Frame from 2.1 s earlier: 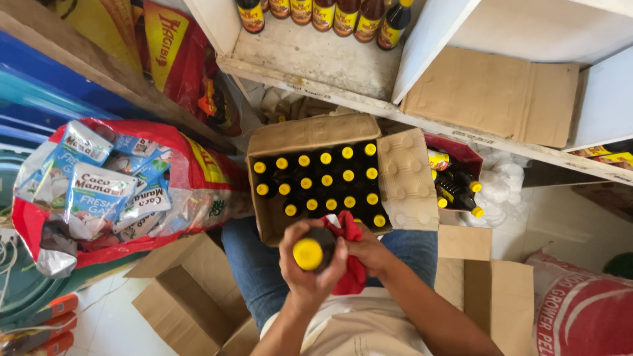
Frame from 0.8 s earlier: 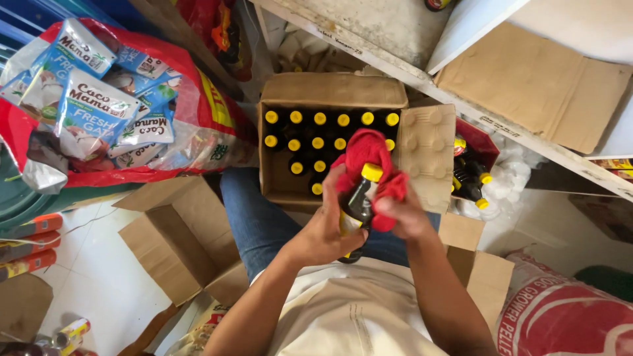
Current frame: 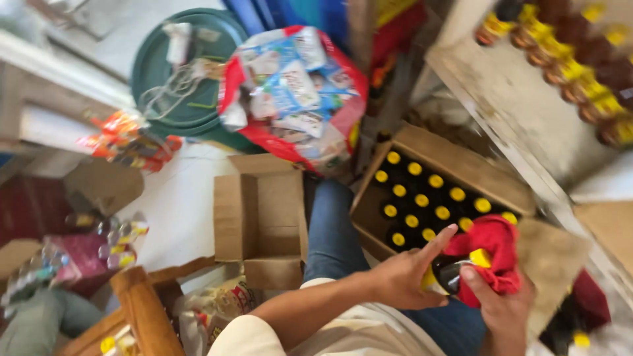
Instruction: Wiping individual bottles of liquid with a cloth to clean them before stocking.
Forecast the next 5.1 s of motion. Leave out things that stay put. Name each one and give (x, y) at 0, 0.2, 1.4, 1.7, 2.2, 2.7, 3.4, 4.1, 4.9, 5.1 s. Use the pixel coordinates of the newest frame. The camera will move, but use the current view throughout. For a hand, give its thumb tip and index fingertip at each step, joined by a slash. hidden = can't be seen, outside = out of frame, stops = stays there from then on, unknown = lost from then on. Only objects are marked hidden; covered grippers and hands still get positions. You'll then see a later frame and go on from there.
red cloth: (490, 252) (502, 269) (562, 120) (561, 58) hidden hidden (470, 264) (403, 259) (500, 262) (500, 271)
dark sauce bottle with yellow cap: (453, 274) (440, 250) (516, 106) (526, 54) hidden hidden hidden (511, 48) stops
dark sauce bottle with yellow cap: (390, 211) (390, 211) (390, 211) (390, 211) (390, 211) (390, 211) (381, 200) (387, 230) (479, 275) (470, 280)
left hand: (443, 307)/(447, 223) (436, 280)/(433, 211) (373, 212)/(371, 195) (372, 208)/(371, 196) (372, 204)/(370, 194) (375, 205)/(374, 191) (384, 206)/(386, 191) (390, 197)/(400, 184) (438, 306)/(444, 252) (433, 299)/(441, 251)
right hand: (469, 272)/(487, 255) (496, 272)/(531, 240) (538, 117)/(561, 96) (546, 56)/(569, 34) unknown

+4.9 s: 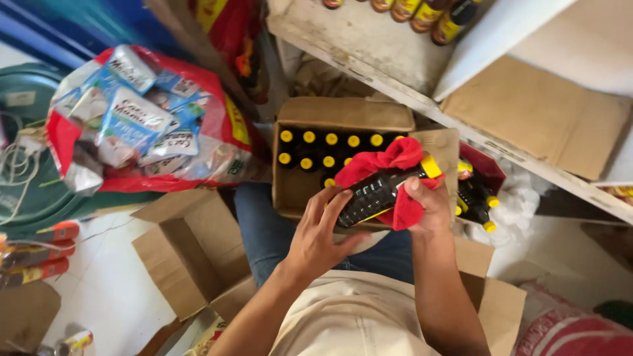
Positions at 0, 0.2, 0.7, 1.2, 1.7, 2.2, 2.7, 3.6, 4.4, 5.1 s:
red cloth: (391, 173) (397, 181) (404, 182) (429, 184) (415, 172) (416, 174) (427, 173) (407, 185) (408, 173) (429, 197)
dark sauce bottle with yellow cap: (381, 193) (380, 201) (389, 206) (405, 205) (397, 199) (404, 199) (396, 199) (394, 208) (398, 195) (389, 199)
left hand: (368, 236)/(348, 190) (364, 232)/(349, 191) (344, 216)/(364, 210) (372, 244)/(364, 211) (376, 250)/(352, 210) (353, 208)/(391, 238) (373, 252)/(353, 203) (354, 217)/(369, 217) (395, 245)/(376, 187) (375, 241)/(385, 191)
right hand: (408, 185)/(399, 150) (420, 185)/(406, 157) (432, 186)/(413, 165) (458, 179)/(442, 165) (449, 169)/(431, 157) (452, 167)/(426, 162) (454, 165)/(436, 157) (450, 187)/(424, 165) (442, 190)/(419, 149) (435, 175)/(423, 179)

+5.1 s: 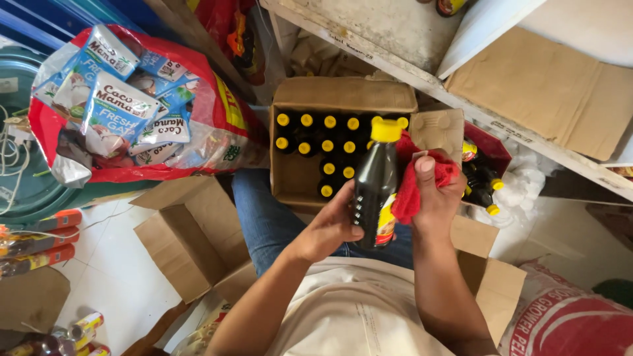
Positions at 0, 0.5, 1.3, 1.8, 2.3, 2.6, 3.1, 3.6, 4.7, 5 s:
red cloth: (420, 183) (382, 205) (353, 198) (346, 202) (337, 201) (347, 181) (350, 177) (346, 199) (367, 181) (372, 176)
dark sauce bottle with yellow cap: (377, 188) (361, 174) (341, 164) (318, 162) (309, 165) (326, 177) (322, 173) (327, 163) (329, 188) (327, 187)
left hand: (361, 233)/(373, 178) (359, 190)/(355, 173) (333, 187)/(334, 173) (302, 170)/(315, 155) (301, 181)/(312, 161) (314, 184)/(324, 169) (312, 183)/(318, 162) (320, 174)/(326, 160) (310, 179)/(328, 159) (313, 179)/(332, 164)
right hand: (426, 160)/(414, 164) (369, 223)/(380, 162) (336, 208)/(358, 158) (330, 215)/(343, 198) (322, 216)/(341, 195) (328, 196)/(350, 176) (325, 195)/(352, 163) (321, 221)/(340, 157) (354, 177)/(359, 157) (372, 175)/(376, 157)

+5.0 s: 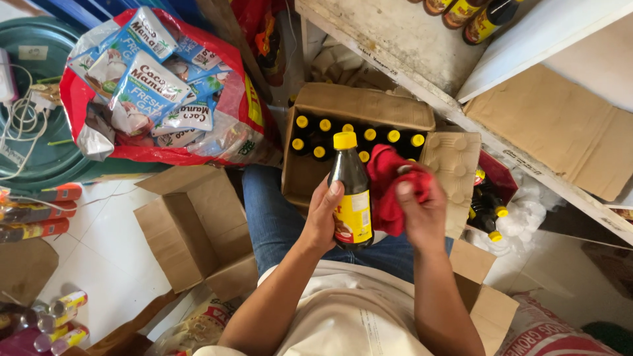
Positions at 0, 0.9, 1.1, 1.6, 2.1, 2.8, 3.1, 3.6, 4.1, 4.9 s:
red cloth: (394, 188) (392, 198) (390, 195) (376, 217) (406, 200) (352, 214) (373, 206) (390, 202) (381, 190) (390, 186)
dark sauce bottle with yellow cap: (350, 194) (350, 197) (348, 198) (364, 196) (339, 181) (335, 176) (345, 198) (356, 198) (394, 229) (370, 202)
left hand: (338, 184)/(356, 171) (341, 191)/(346, 167) (366, 202)/(349, 170) (394, 203)/(367, 173) (320, 163)/(333, 154) (328, 167)/(328, 154) (341, 185)/(343, 163) (358, 210)/(339, 162) (406, 239)/(386, 221) (352, 186)/(364, 176)
right hand: (395, 187)/(400, 170) (380, 191)/(384, 178) (405, 183)/(393, 173) (397, 192)/(373, 183) (394, 215)/(415, 177) (343, 219)/(364, 179) (377, 201)/(363, 166) (413, 189)/(381, 169) (399, 193)/(390, 194) (373, 191)/(377, 169)

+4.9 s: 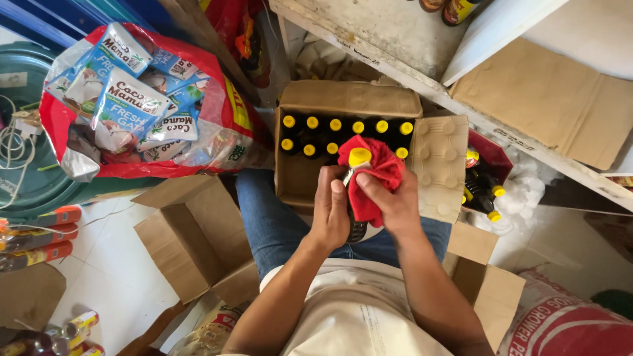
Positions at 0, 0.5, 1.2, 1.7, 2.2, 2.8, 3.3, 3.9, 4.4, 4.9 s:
red cloth: (374, 178) (349, 224) (332, 229) (348, 231) (416, 178) (399, 200) (400, 174) (394, 141) (407, 7) (406, 33)
dark sauce bottle with yellow cap: (356, 196) (328, 175) (325, 184) (332, 185) (345, 217) (370, 222) (363, 196) (346, 136) outside hidden
left hand: (336, 182)/(349, 171) (300, 156)/(333, 161) (307, 173)/(345, 190) (315, 171)/(345, 187) (362, 222)/(347, 193) (382, 244)/(372, 196) (379, 220)/(355, 176) (350, 153)/(343, 127) (290, 149)/(278, 134) (288, 150)/(279, 131)
right hand: (358, 184)/(361, 162) (335, 244)/(349, 207) (333, 259)/(319, 245) (343, 263)/(332, 246) (445, 174)/(426, 158) (396, 193)/(384, 175) (396, 169)/(403, 145) (363, 137)/(374, 117) outside unknown

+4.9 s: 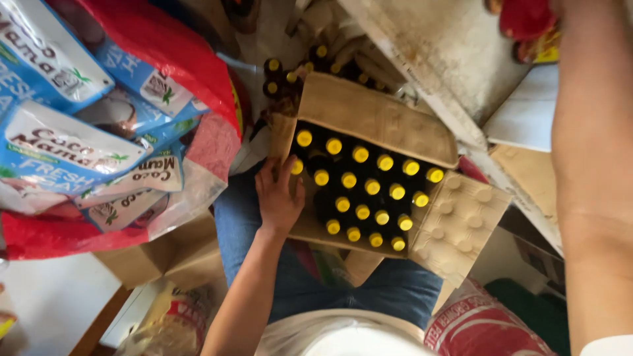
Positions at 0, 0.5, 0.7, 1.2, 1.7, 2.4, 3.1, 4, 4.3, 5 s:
red cloth: (534, 105) (516, 141) (509, 154) (396, 343) outside outside outside outside outside outside
dark sauce bottle with yellow cap: (296, 166) (296, 168) (303, 191) (389, 323) (424, 332) (416, 349) outside outside outside outside
left hand: (300, 181)/(293, 157) (299, 178)/(295, 158) (312, 199)/(299, 184) (386, 305)/(392, 270) outside/(419, 310) outside/(426, 329) outside outside outside outside/(428, 355)

